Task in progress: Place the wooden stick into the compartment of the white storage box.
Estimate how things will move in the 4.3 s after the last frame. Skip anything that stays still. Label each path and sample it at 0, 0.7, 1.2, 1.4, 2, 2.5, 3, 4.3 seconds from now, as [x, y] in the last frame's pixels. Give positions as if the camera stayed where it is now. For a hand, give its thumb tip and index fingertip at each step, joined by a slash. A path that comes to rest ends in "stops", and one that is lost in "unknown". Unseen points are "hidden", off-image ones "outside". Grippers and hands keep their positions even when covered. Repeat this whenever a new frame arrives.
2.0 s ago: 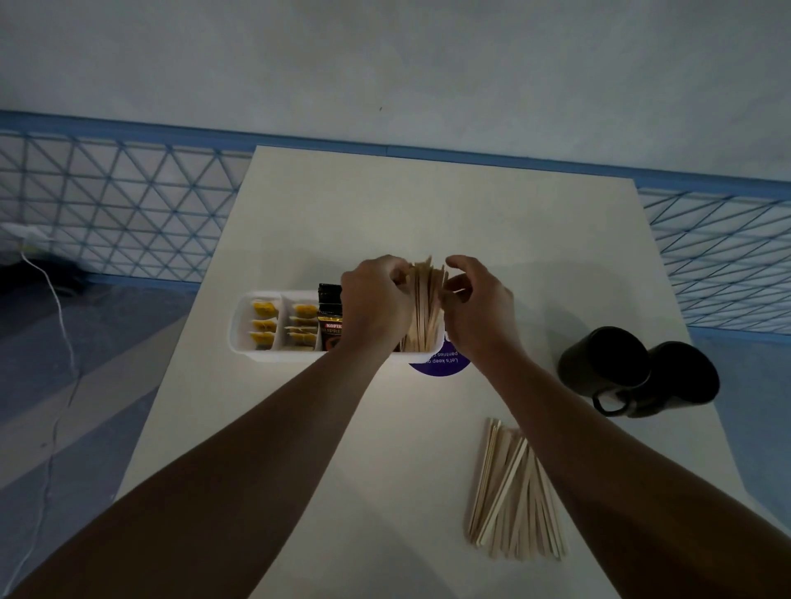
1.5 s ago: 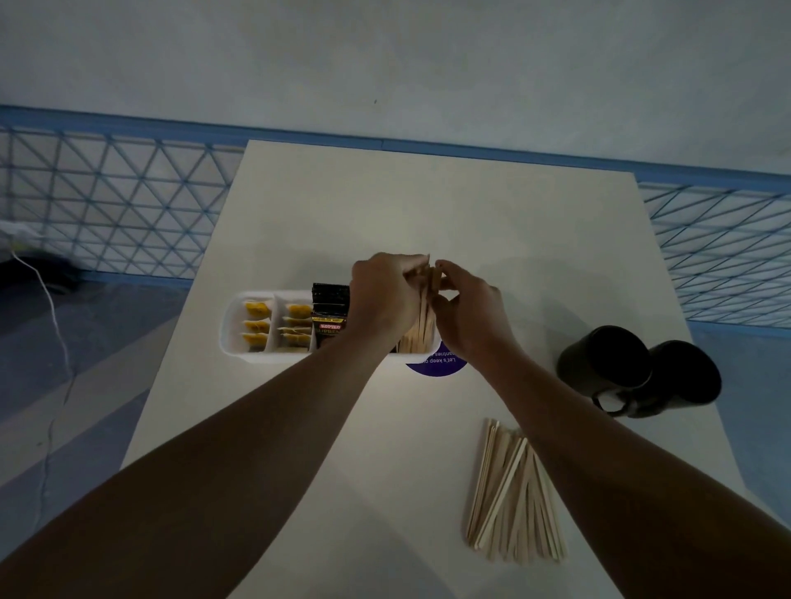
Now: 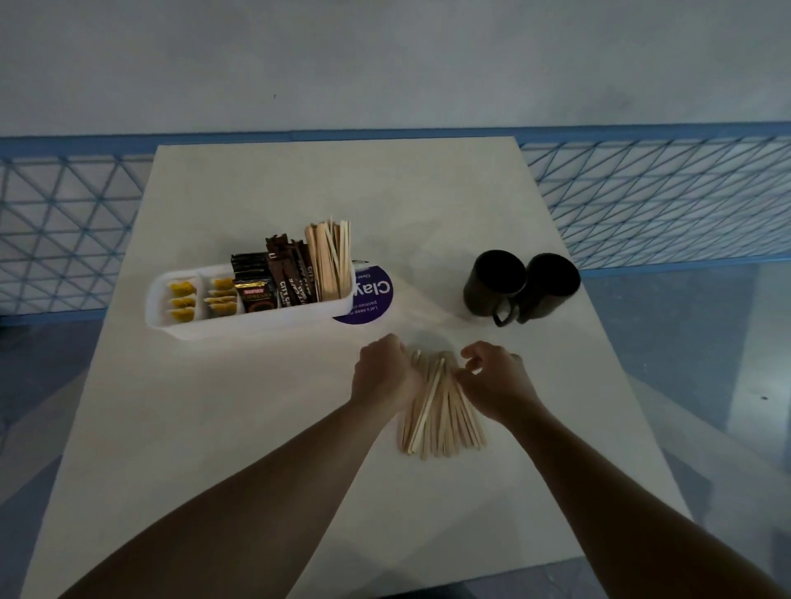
bunch of wooden sticks: hidden [415, 394] [411, 393] [411, 394] [403, 382] [397, 370] [396, 361] [366, 295]
bunch of wooden sticks: hidden [450, 396] [458, 394] [463, 394] [471, 380] [472, 374] [472, 369] [409, 291]
left hand: [419, 364]/[403, 349] [421, 395]/[402, 387] [398, 401]/[398, 399] [399, 402]/[396, 396] [400, 395]/[399, 394] [394, 386]/[390, 378] [399, 375]/[387, 368] [374, 298]/[381, 308]
right hand: [455, 366]/[463, 349] [449, 395]/[463, 400] [473, 390]/[473, 404] [470, 391]/[473, 401] [478, 387]/[470, 390] [480, 381]/[469, 382] [478, 379]/[469, 378] [408, 303]/[394, 306]

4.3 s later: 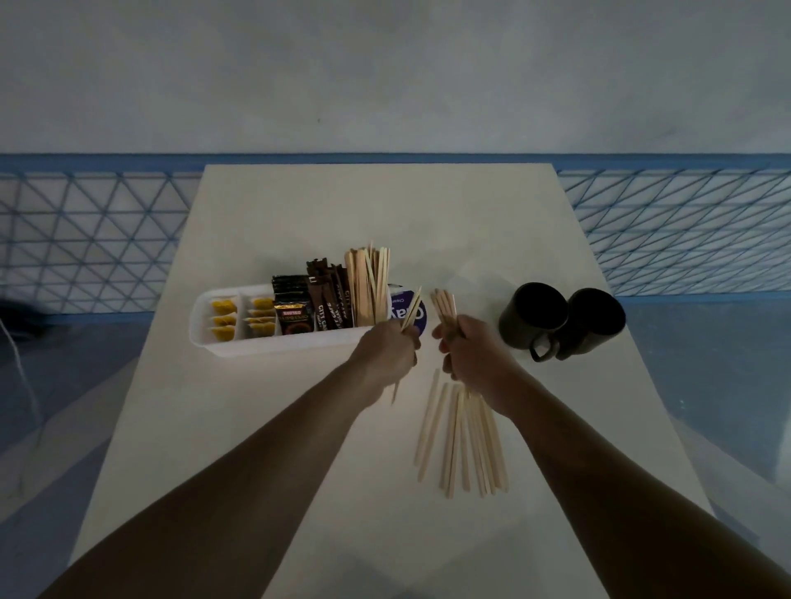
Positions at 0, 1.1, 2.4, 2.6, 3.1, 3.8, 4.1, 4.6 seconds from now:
bunch of wooden sticks: [405, 325] [348, 275] [362, 279] [364, 282] [365, 285] hidden hidden hidden
bunch of wooden sticks: [450, 324] [387, 270] [382, 281] [378, 280] [379, 284] hidden hidden hidden
small bunch of wooden sticks: [430, 426] [430, 426] [430, 426] [430, 426] [430, 426] [430, 426] [430, 426] [446, 427]
left hand: [415, 329]/[421, 340] [358, 272]/[363, 272] [371, 262]/[358, 264] [362, 267]/[363, 254] [359, 262]/[344, 228] [431, 334]/[426, 327] [447, 404]/[429, 376] [469, 448]/[435, 409]
right hand: [449, 336]/[433, 338] [382, 281]/[366, 272] [373, 282]/[382, 263] [385, 287]/[374, 261] [392, 292]/[383, 269] [447, 356]/[453, 335] [481, 409]/[486, 383] [466, 451]/[502, 421]

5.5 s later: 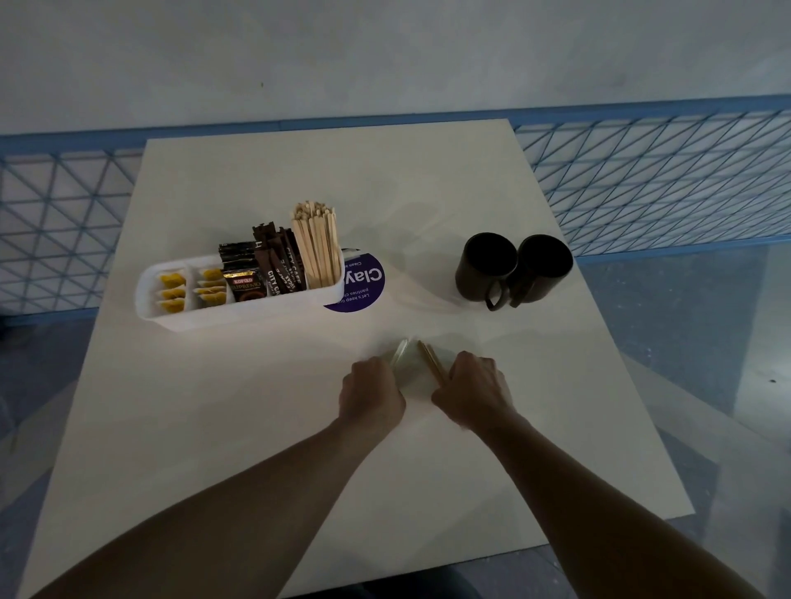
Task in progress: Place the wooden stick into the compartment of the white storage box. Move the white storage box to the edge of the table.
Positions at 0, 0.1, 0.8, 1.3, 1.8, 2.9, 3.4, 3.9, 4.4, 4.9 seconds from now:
small bunch of wooden sticks: [394, 364] [395, 362] [378, 342] [371, 343] [369, 343] [296, 217] [304, 244] [305, 242] [310, 245] hidden
small bunch of wooden sticks: [440, 373] [440, 373] [433, 373] [435, 366] [448, 348] [342, 210] [336, 232] [328, 237] [326, 244] hidden
left hand: [384, 387]/[380, 375] [384, 385]/[381, 375] [387, 361]/[376, 361] [372, 362]/[364, 362] [367, 354]/[370, 356] [299, 211]/[308, 212] [305, 243]/[307, 239] [299, 235]/[304, 235] [289, 229]/[285, 225] [265, 221]/[263, 208]
right hand: [444, 392]/[454, 384] [446, 390]/[454, 383] [445, 380]/[446, 364] [445, 383]/[446, 371] [448, 362]/[448, 359] [333, 215]/[312, 209] [329, 245]/[308, 237] [326, 244]/[317, 241] [339, 226]/[342, 200] [340, 253]/[347, 238]

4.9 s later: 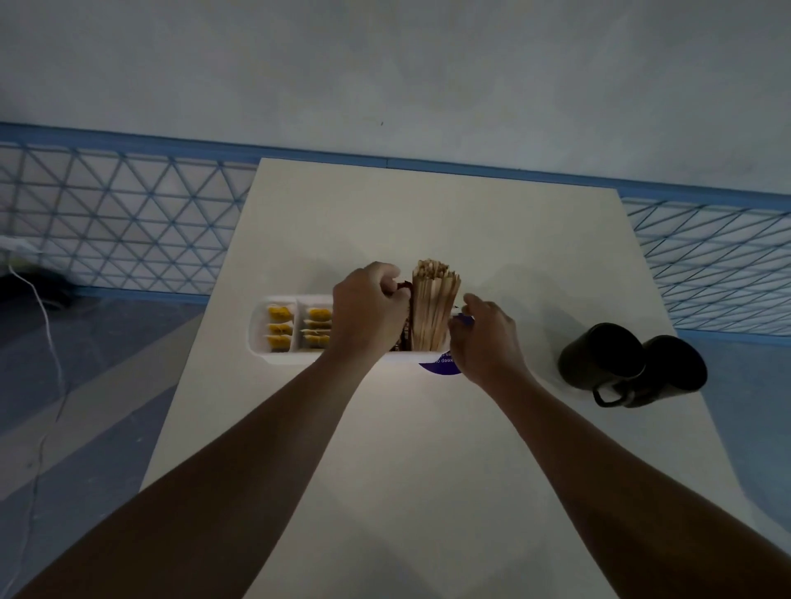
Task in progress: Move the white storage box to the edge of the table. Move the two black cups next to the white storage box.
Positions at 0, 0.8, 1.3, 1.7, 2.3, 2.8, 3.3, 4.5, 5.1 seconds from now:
white storage box: [329, 336] [355, 335] [359, 323] [361, 253] [354, 182] stops
left hand: [402, 283]/[397, 267] [312, 364]/[256, 297] [312, 345]/[272, 301] [318, 266]/[282, 230] [321, 190]/[302, 168] [326, 186]/[300, 171] [322, 186]/[281, 157] [603, 389]/[589, 380] [647, 397]/[644, 399]
right hand: [458, 321]/[463, 303] [396, 367]/[431, 309] [400, 348]/[433, 299] [396, 271]/[431, 228] [387, 195]/[416, 162] [389, 195]/[415, 164] [415, 199]/[453, 163] [664, 391]/[676, 406] [658, 389]/[643, 394]

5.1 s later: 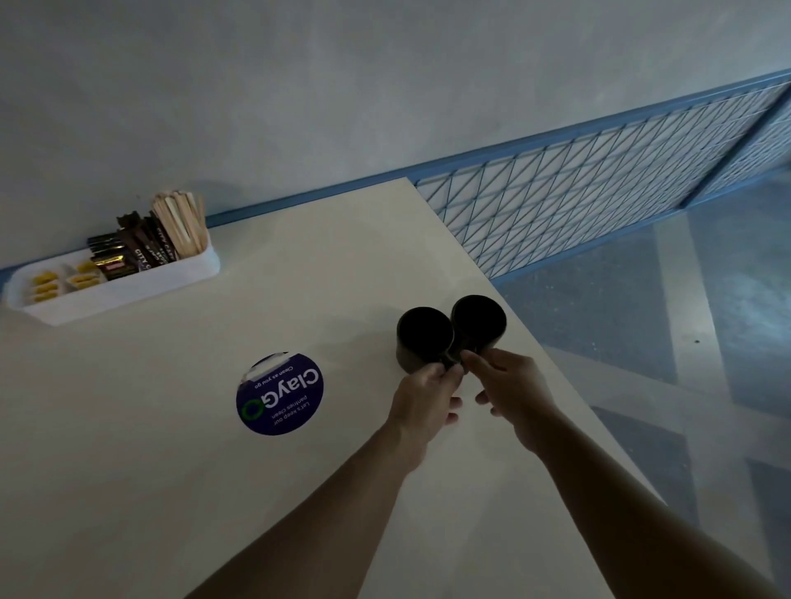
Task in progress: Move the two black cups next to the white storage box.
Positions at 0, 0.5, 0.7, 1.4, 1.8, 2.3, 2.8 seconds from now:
black cup: [424, 340] [405, 329] [368, 312] [240, 238] [239, 220] [242, 218] [234, 212]
black cup: [477, 327] [463, 320] [434, 307] [310, 225] [297, 207] [297, 205] [292, 202]
left hand: [458, 366]/[463, 366] [411, 347]/[424, 364] [372, 334]/[385, 349] [244, 253]/[259, 262] [245, 235]/[258, 242] [253, 236]/[263, 239] [234, 239]/[239, 239]
right hand: [466, 352]/[461, 360] [468, 339]/[456, 356] [440, 325]/[429, 343] [319, 238]/[311, 254] [304, 218]/[298, 233] [307, 217]/[303, 232] [311, 216]/[313, 226]

